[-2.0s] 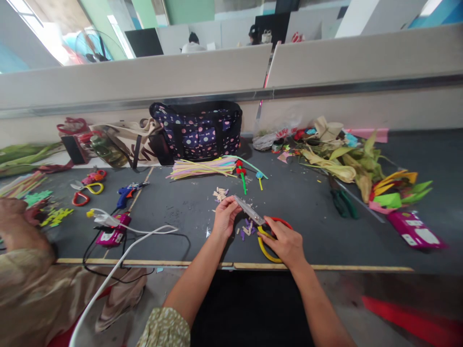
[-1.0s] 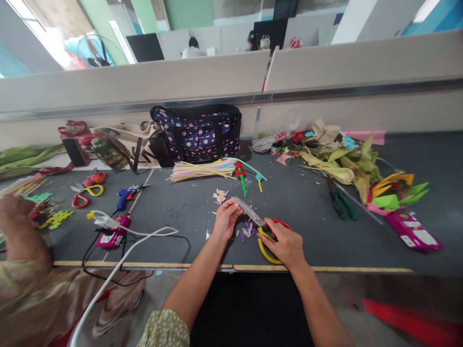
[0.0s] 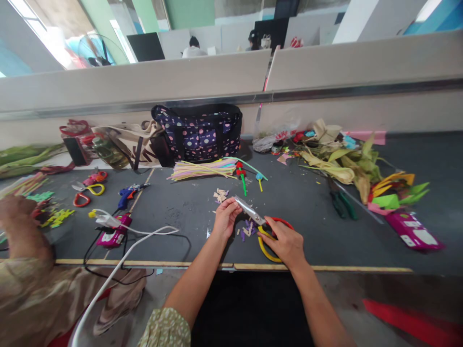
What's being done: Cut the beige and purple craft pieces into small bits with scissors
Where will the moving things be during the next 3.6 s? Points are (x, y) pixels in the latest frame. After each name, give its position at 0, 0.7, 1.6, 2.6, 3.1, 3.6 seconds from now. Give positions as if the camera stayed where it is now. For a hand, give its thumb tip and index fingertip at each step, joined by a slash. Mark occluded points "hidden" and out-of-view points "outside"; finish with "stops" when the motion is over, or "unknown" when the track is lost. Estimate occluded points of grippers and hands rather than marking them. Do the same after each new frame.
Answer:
large scissors with red and yellow handles: (265, 226) (264, 226) (267, 220) (285, 241) (299, 231) (299, 231)
small beige and purple craft piece: (236, 201) (236, 201) (214, 201) hidden hidden hidden
left hand: (238, 204)/(236, 200) (237, 204)/(235, 200) (213, 202)/(213, 199) (251, 219)/(252, 206) (239, 217)/(243, 213) (222, 211)/(225, 207)
right hand: (263, 233)/(266, 218) (263, 233)/(265, 218) (267, 225)/(273, 213) (284, 248)/(288, 231) (300, 240)/(305, 226) (267, 218)/(264, 208)

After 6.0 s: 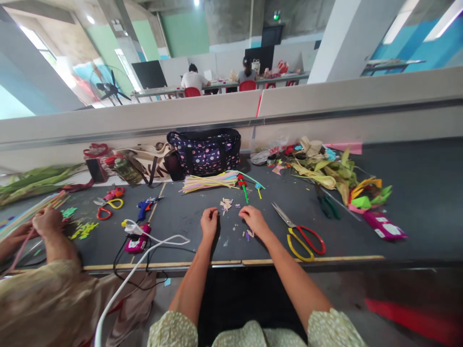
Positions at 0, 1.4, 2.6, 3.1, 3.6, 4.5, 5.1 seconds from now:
green stem with red flower: (243, 187) (243, 187) (243, 187) (250, 179) (248, 185) stops
yellow stem with blue flower: (259, 190) (259, 190) (249, 186) (253, 185) (258, 185) stops
left hand: (216, 212)/(217, 210) (216, 212)/(217, 210) (216, 213)/(218, 211) (216, 213)/(218, 211) (216, 213)/(218, 211) (224, 214)/(226, 214) (234, 202)/(235, 201)
right hand: (242, 214)/(240, 216) (275, 170)/(277, 168) (244, 193)/(248, 189) (250, 190)/(253, 187) (260, 184)/(263, 181) (259, 221)/(254, 219) (258, 215)/(253, 214)

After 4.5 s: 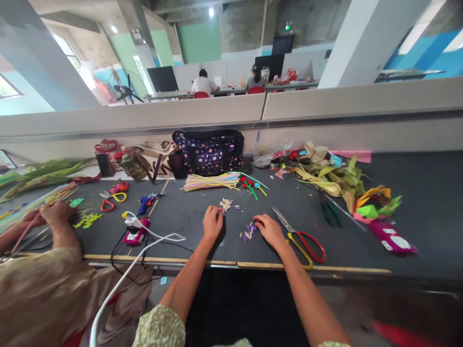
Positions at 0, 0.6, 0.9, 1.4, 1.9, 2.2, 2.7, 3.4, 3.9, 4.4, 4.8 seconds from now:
large scissors with red and yellow handles: (295, 233) (295, 233) (295, 233) (295, 233) (288, 232) (286, 232) (256, 214) (250, 217) stops
small beige and purple craft piece: hidden hidden (249, 224) (245, 213) (236, 205) (237, 207) (235, 204) stops
left hand: (222, 214)/(224, 213) (233, 202)/(234, 201) (232, 205)/(234, 204) (247, 214)/(245, 214) (237, 206)/(236, 204) (237, 207)/(236, 206) (235, 205)/(235, 204) stops
right hand: (257, 223)/(252, 220) (256, 217)/(252, 216) (253, 221)/(250, 223) (246, 213)/(245, 215) (300, 243)/(300, 234) (296, 242)/(301, 229) (260, 228)/(264, 215) (256, 233)/(256, 219) stops

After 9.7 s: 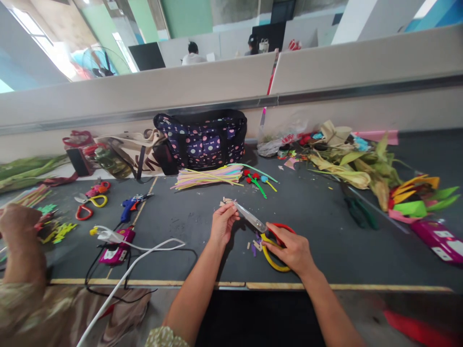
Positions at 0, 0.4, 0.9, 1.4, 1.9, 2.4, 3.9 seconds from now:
small beige and purple craft piece: (235, 204) (235, 205) (236, 205) (236, 205) (236, 204) (236, 205) (222, 204)
left hand: (237, 208)/(235, 204) (237, 208)/(235, 204) (237, 208)/(235, 205) (238, 208)/(235, 206) (237, 208)/(234, 204) (237, 208)/(234, 206) (225, 204)/(223, 203)
right hand: (267, 242)/(267, 225) (267, 242)/(267, 225) (268, 242)/(267, 225) (267, 242)/(266, 225) (269, 241)/(269, 224) (267, 243)/(267, 226) (271, 235)/(275, 220)

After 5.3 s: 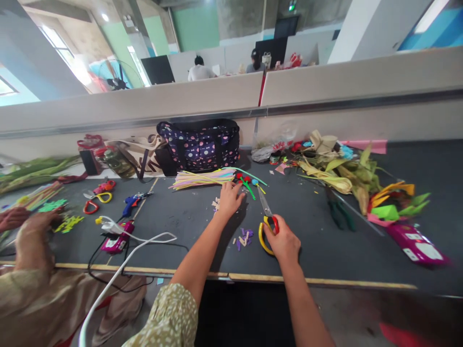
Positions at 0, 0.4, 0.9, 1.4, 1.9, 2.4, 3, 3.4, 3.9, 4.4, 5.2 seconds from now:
large scissors with red and yellow handles: (268, 215) (270, 215) (268, 213) (267, 216) (260, 220) (252, 228) (252, 227) (253, 227) (253, 228) (257, 222) (254, 227)
small beige craft piece: hidden hidden (250, 233) (240, 213) (233, 208) (227, 205) stops
left hand: (245, 194)/(245, 187) (246, 219)/(246, 218) (252, 235)/(247, 235) (240, 214)/(240, 216) (234, 208)/(233, 207) (229, 206)/(228, 205) stops
right hand: (266, 224)/(274, 216) (267, 224)/(275, 215) (266, 223)/(275, 215) (263, 226)/(270, 216) (257, 232)/(264, 218) (251, 237)/(254, 222) (252, 237)/(254, 222) (252, 237)/(254, 222) (252, 237)/(253, 223) (254, 233)/(259, 220) (251, 236)/(255, 221)

